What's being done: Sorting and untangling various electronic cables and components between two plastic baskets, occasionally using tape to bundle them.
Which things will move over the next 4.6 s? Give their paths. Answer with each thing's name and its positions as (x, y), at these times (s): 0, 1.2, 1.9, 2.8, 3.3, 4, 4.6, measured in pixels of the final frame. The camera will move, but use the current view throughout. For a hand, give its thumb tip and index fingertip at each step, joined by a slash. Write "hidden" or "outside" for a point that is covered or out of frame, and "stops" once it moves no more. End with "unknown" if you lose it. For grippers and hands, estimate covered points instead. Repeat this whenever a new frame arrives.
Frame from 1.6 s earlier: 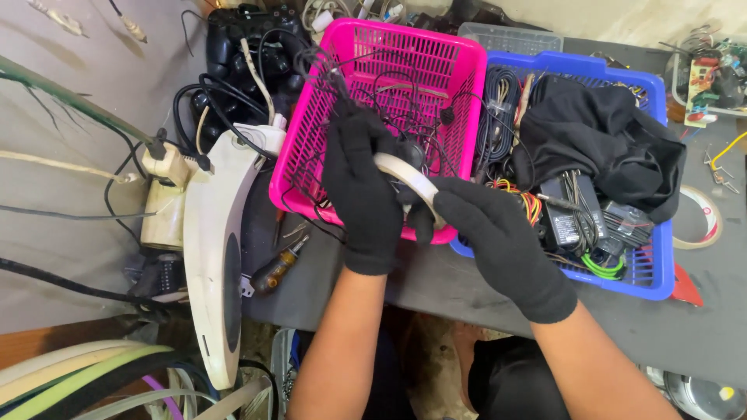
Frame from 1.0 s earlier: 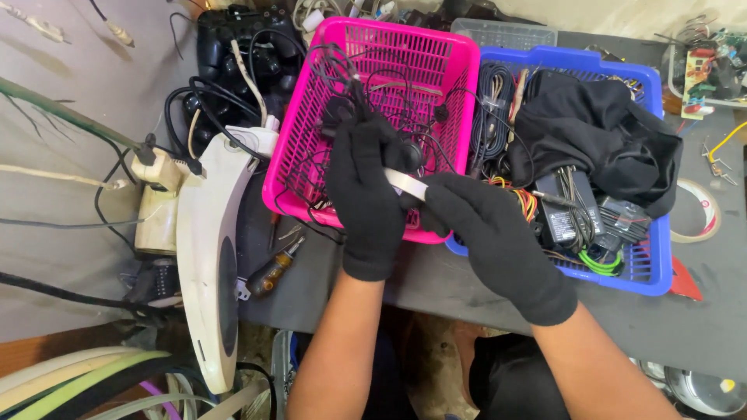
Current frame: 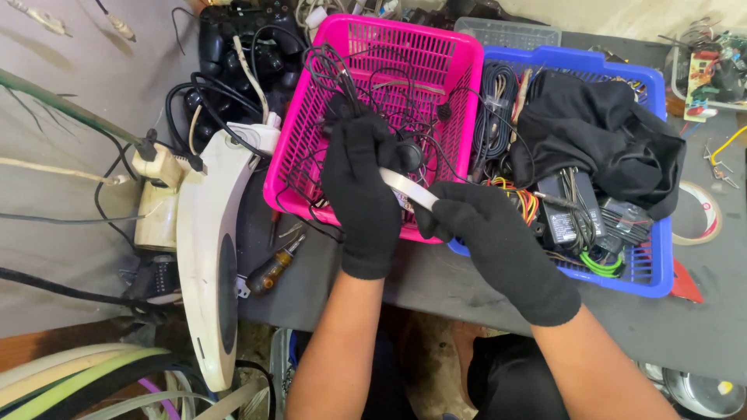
clear tape roll: (409, 194) (408, 198) (409, 193) (409, 196) (414, 191) (397, 182) (495, 238)
black headset with bundled cable: (354, 105) (347, 106) (342, 104) (361, 104) (362, 102) (352, 108) (432, 131)
left hand: (358, 120)/(385, 138) (355, 122)/(381, 140) (350, 121)/(375, 138) (361, 116)/(389, 135) (371, 117)/(386, 132) (339, 105)/(371, 118) (427, 147)/(425, 141)
right hand: (436, 198)/(416, 210) (442, 205)/(425, 196) (444, 208)/(415, 190) (442, 201)/(437, 199) (478, 189)/(465, 192) (485, 199)/(486, 220) (552, 188)/(540, 199)

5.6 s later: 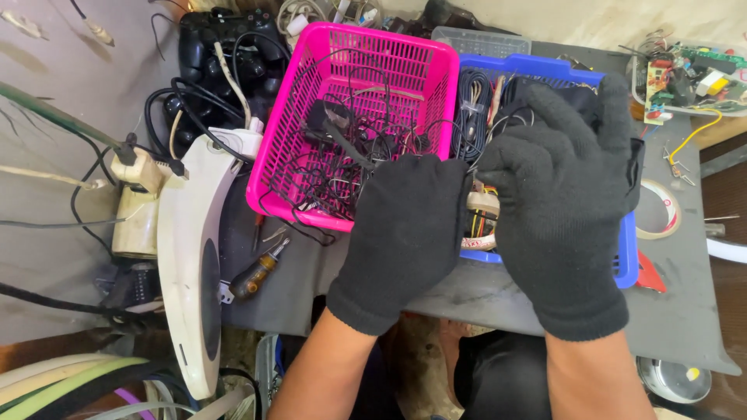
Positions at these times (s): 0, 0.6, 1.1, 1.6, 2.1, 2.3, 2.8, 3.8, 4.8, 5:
clear tape roll: (480, 219) (474, 220) (480, 222) (476, 221) (473, 220) (473, 222) (473, 223) (446, 191) (461, 205) (474, 188)
black headset with bundled cable: (465, 173) (468, 172) (472, 170) (471, 175) (466, 173) (469, 176) (469, 172) (423, 135) (431, 140) (438, 147)
left hand: (450, 201)/(453, 191) (443, 201)/(453, 196) (442, 202)/(453, 199) (440, 200)/(449, 195) (444, 182)/(455, 162) (437, 190)/(451, 172) (451, 192)/(492, 149) (411, 149)/(414, 134) (413, 155)/(416, 136) (424, 157)/(426, 142)
right hand: (515, 151)/(493, 161) (484, 153)/(488, 157) (488, 156)/(501, 125) (501, 160)/(493, 150) (472, 172)/(474, 161) (475, 172)/(480, 168) (479, 173)/(479, 164) (448, 188)/(437, 175) (495, 193)/(513, 263) (507, 193)/(507, 235)

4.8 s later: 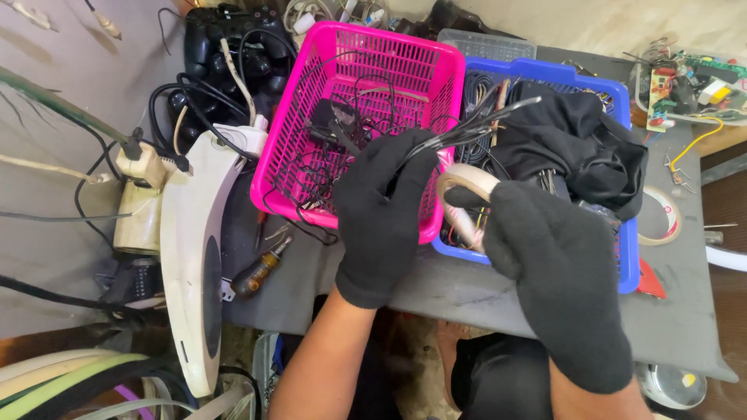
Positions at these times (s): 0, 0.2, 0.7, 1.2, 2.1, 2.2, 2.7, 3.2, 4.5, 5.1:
clear tape roll: (470, 207) (482, 190) (462, 166) (465, 177) (472, 175) (473, 172) (481, 153) (483, 138) (462, 161) (461, 163)
red utility knife: (650, 281) (650, 281) (650, 281) (650, 281) (650, 281) (650, 281) (650, 281) (650, 281) (643, 248) (568, 203)
left hand: (423, 156)/(426, 137) (434, 158)/(436, 143) (418, 155)/(426, 137) (428, 166)/(447, 141) (425, 163)/(437, 142) (424, 159)/(437, 128) (432, 158)/(433, 145) (421, 148)/(429, 162) (422, 149)/(430, 158) (423, 148)/(433, 141)
right hand: (504, 195)/(521, 265) (515, 196)/(514, 237) (468, 193)/(487, 213) (447, 163)/(449, 161) (451, 155)/(454, 164) (448, 156)/(455, 159) (449, 160)/(464, 153) (452, 159)/(466, 146) (635, 254)/(645, 307) (537, 207)/(536, 165)

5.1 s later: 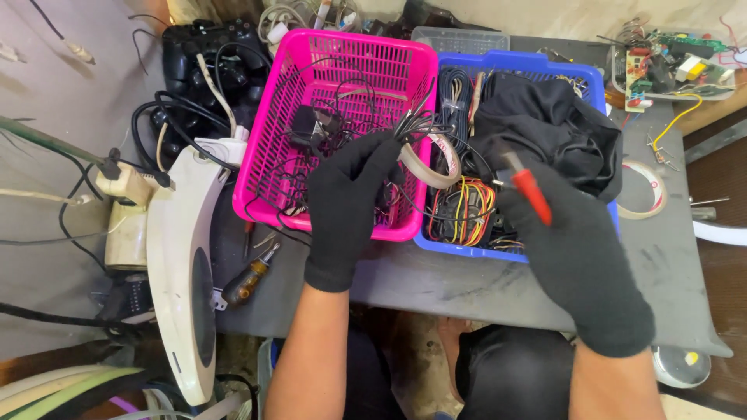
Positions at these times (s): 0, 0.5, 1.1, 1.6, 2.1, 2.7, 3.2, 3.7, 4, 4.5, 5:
clear tape roll: (430, 157) (416, 142) (424, 140) (438, 140) (444, 154) (463, 181) (457, 187) (463, 183) (459, 189) (449, 201) (447, 194)
black headset with bundled cable: (402, 134) (415, 142) (435, 182) (442, 192) (430, 196) (426, 193) (423, 197) (426, 200) (418, 192) (415, 190) (413, 154)
red utility knife: (529, 190) (450, 174) (474, 179) (484, 185) (631, 115) hidden hidden (631, 282) stops
left hand: (391, 146)/(402, 138) (403, 156)/(407, 135) (412, 189)/(434, 157) (440, 190)/(449, 180) (433, 191)/(436, 185) (424, 187)/(429, 179) (423, 192)/(430, 186) (431, 197)/(442, 186) (415, 191)/(423, 178) (409, 195)/(417, 178) (414, 170)/(407, 132)
right hand: (507, 196)/(504, 154) (433, 196)/(467, 165) (458, 204)/(472, 163) (494, 203)/(467, 193) (605, 125)/(609, 119) (598, 253)/(601, 221) (607, 238)/(611, 194) (497, 193)/(476, 165) (434, 179)/(413, 165) (429, 169)/(429, 178) (431, 156)/(428, 170)

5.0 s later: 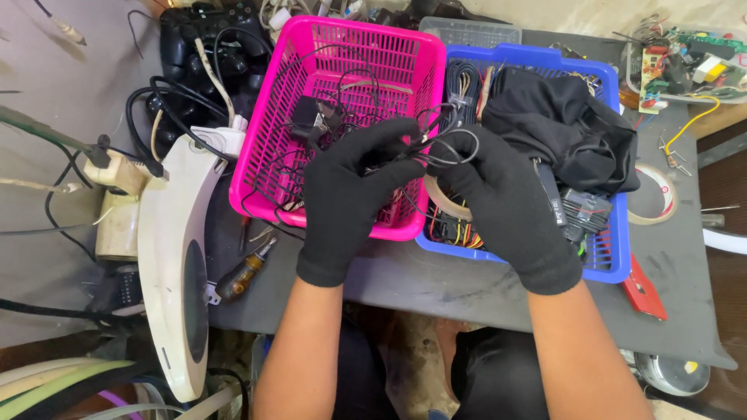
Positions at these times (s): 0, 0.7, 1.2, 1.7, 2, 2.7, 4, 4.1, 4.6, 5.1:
clear tape roll: (452, 194) (442, 194) (436, 199) (431, 198) (434, 199) (436, 197) (430, 190) stops
black headset with bundled cable: (417, 149) (404, 132) (402, 137) (412, 148) (422, 149) (412, 140) (401, 161) (400, 161) (407, 146) (406, 144)
left hand: (417, 167)/(412, 126) (397, 153)/(385, 116) (401, 152)/(387, 120) (401, 160)/(406, 130) (414, 160)/(418, 135) (397, 167)/(401, 114) (407, 181)/(408, 136) (400, 182)/(403, 138) (414, 168)/(407, 135) (419, 148)/(420, 125)
right hand: (436, 153)/(433, 167) (437, 153)/(433, 172) (424, 155)/(419, 158) (426, 156)/(422, 173) (431, 154)/(432, 149) (426, 149)/(419, 151) (396, 155)/(405, 128) (392, 156)/(397, 136) (383, 150)/(387, 127) (422, 132)/(419, 122)

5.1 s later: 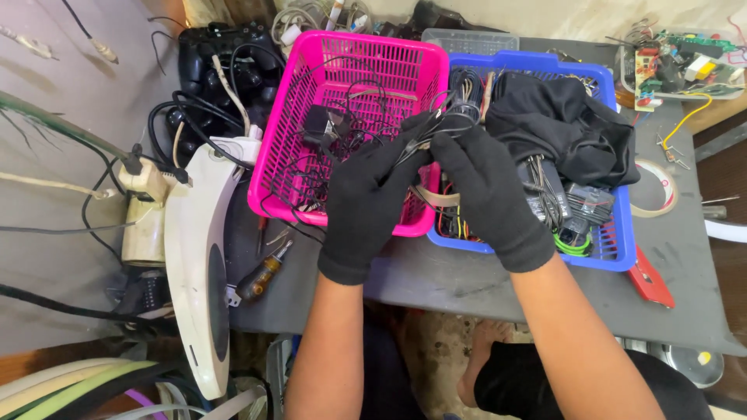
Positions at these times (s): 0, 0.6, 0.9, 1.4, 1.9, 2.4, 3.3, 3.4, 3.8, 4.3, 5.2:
clear tape roll: (439, 189) (437, 184) (437, 187) (439, 185) (450, 180) (449, 185) (451, 176) (454, 175) (450, 171) (454, 169) (447, 163)
black headset with bundled cable: (420, 144) (417, 141) (419, 143) (424, 140) (435, 140) (445, 137) (442, 144) (445, 142) (443, 146) (458, 132) (433, 105)
left hand: (434, 146)/(435, 124) (422, 154)/(429, 153) (423, 156)/(427, 160) (427, 156)/(425, 157) (432, 157)/(432, 144) (442, 163)/(434, 133) (361, 143)/(343, 128) (369, 142)/(361, 112) (391, 151)/(393, 126) (379, 115)/(371, 104) (383, 108)/(396, 118)
right hand: (435, 132)/(431, 124) (421, 141)/(418, 141) (428, 143)/(426, 148) (421, 146)/(425, 138) (451, 130)/(445, 144) (451, 127)/(446, 136) (492, 122)/(469, 116) (497, 122)/(483, 118) (489, 117)/(488, 108) (495, 133)/(488, 118) (463, 110)/(470, 103)

